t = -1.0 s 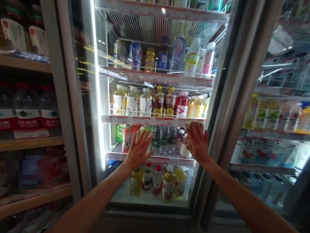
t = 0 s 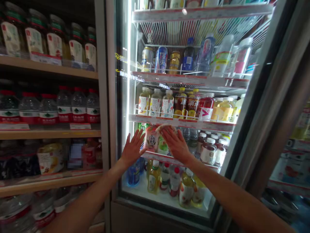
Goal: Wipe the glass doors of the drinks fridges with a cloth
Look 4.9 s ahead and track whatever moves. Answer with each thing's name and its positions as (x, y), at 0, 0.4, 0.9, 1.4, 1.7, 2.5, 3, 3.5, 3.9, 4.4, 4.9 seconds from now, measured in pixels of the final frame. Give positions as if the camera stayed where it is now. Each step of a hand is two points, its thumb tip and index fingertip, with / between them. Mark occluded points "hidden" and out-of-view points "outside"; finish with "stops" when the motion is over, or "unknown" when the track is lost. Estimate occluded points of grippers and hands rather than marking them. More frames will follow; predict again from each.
small beige cleaning cloth: (165, 131) (151, 130) (128, 126) (122, 113) (120, 119) (184, 75) (238, 86) (246, 72) (222, 54) (201, 43) (174, 42)
left hand: (146, 147)/(146, 133) (130, 145)/(129, 132) (110, 145)/(108, 131) (99, 138)/(96, 123) (111, 126)/(107, 111) (130, 106)/(125, 90) (153, 93)/(145, 81) (154, 88)/(146, 76) (154, 75)/(147, 64) (152, 76)/(147, 63) (157, 70)/(152, 56)
right hand: (168, 144)/(160, 135) (153, 142)/(146, 134) (130, 138)/(123, 129) (125, 123)/(116, 116) (123, 126)/(115, 119) (181, 86)/(179, 71) (223, 101)/(230, 84) (231, 87)/(239, 67) (218, 70)/(215, 54) (199, 59)/(195, 43) (168, 53)/(169, 37)

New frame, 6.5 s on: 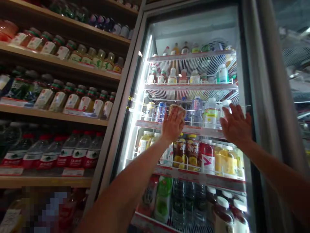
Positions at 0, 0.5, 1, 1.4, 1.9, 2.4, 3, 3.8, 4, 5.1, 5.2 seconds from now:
small beige cleaning cloth: (177, 112) (187, 122) (178, 129) (138, 121) (138, 125) (135, 135) (148, 135) (140, 143) (179, 167) (181, 188) (172, 180)
left hand: (180, 121)/(180, 111) (188, 131)/(189, 122) (177, 139)/(179, 129) (148, 127)/(144, 119) (150, 132)/(145, 123) (148, 141)/(144, 131) (156, 145)/(153, 135) (151, 153)/(148, 142) (177, 179)/(183, 169) (176, 199)/(183, 189) (172, 195)/(177, 186)

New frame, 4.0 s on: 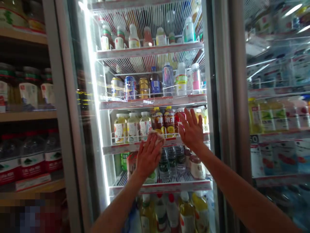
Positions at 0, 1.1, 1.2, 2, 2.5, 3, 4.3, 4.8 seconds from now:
small beige cleaning cloth: (155, 138) (160, 155) (151, 152) (115, 137) (142, 122) (129, 113) (155, 106) (155, 131)
left hand: (155, 150)/(159, 140) (157, 165)/(161, 155) (153, 164)/(156, 155) (129, 145)/(126, 134) (148, 134)/(149, 123) (142, 122)/(138, 111) (157, 117)/(159, 107) (155, 140)/(159, 130)
right hand: (179, 126)/(178, 113) (180, 129)/(180, 117) (181, 130)/(180, 117) (180, 131)/(181, 118) (179, 133)/(178, 119) (176, 135)/(176, 122) (168, 126)/(166, 114) (168, 127)/(166, 114)

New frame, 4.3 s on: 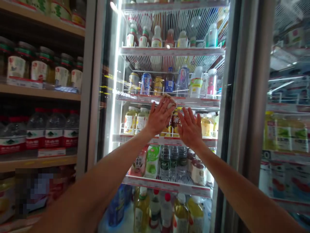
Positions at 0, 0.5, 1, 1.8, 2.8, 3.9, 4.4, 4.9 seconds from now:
small beige cleaning cloth: (168, 103) (165, 127) (159, 141) (127, 152) (139, 129) (143, 99) (162, 93) (156, 79)
left hand: (168, 114)/(172, 105) (163, 135)/(168, 126) (156, 149)/(161, 140) (132, 163)/(135, 153) (143, 140)/(146, 131) (147, 112)/(150, 102) (161, 104)/(166, 96) (157, 90)/(160, 81)
right hand: (178, 125)/(177, 113) (178, 125)/(177, 112) (169, 144)/(167, 132) (168, 148)/(167, 136) (168, 149)/(168, 136) (175, 121)/(175, 108) (177, 115)/(177, 102) (180, 105)/(182, 91)

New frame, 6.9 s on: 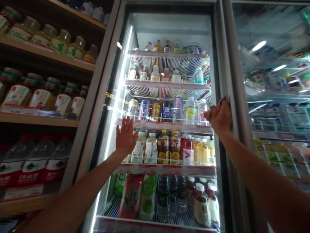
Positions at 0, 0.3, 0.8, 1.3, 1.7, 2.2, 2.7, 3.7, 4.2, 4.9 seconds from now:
small beige cleaning cloth: (217, 109) (160, 120) (183, 126) (184, 137) (214, 140) (203, 147) (207, 154) (203, 175) (202, 185) (213, 192)
left hand: (137, 131)/(132, 118) (138, 134)/(133, 121) (156, 153)/(150, 137) (155, 153)/(150, 137) unknown
right hand: (211, 106)/(216, 97) (157, 127)/(157, 112) (179, 130)/(181, 117) (181, 143)/(183, 129) (209, 142)/(217, 132) (196, 151)/(201, 138) (200, 157)/(204, 145) (199, 181)/(201, 167) (197, 190)/(197, 175) (208, 198)/(212, 183)

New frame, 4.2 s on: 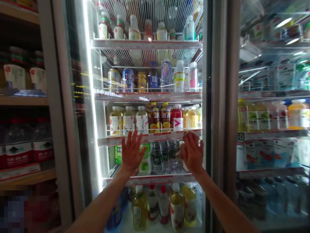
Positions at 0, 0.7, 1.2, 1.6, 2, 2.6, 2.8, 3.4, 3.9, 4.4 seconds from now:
small beige cleaning cloth: (186, 144) (196, 147) (198, 158) (172, 168) (186, 154) (174, 151) (196, 132) (175, 135) (184, 123) (183, 118)
left hand: (145, 146)/(141, 134) (145, 148)/(142, 136) (147, 167)/(144, 155) (147, 167)/(145, 154) (147, 167)/(144, 155) (147, 167)/(144, 155) (147, 167)/(144, 155) (146, 167)/(144, 155) (146, 167)/(145, 155) (140, 148)/(136, 135)
right hand: (183, 148)/(182, 136) (191, 152)/(195, 141) (193, 162)/(198, 151) (174, 182)/(166, 176) (184, 161)/(184, 150) (176, 158)/(170, 148) (191, 139)/(197, 127) (173, 140)/(173, 127) (181, 129)/(182, 117) (179, 122)/(181, 110)

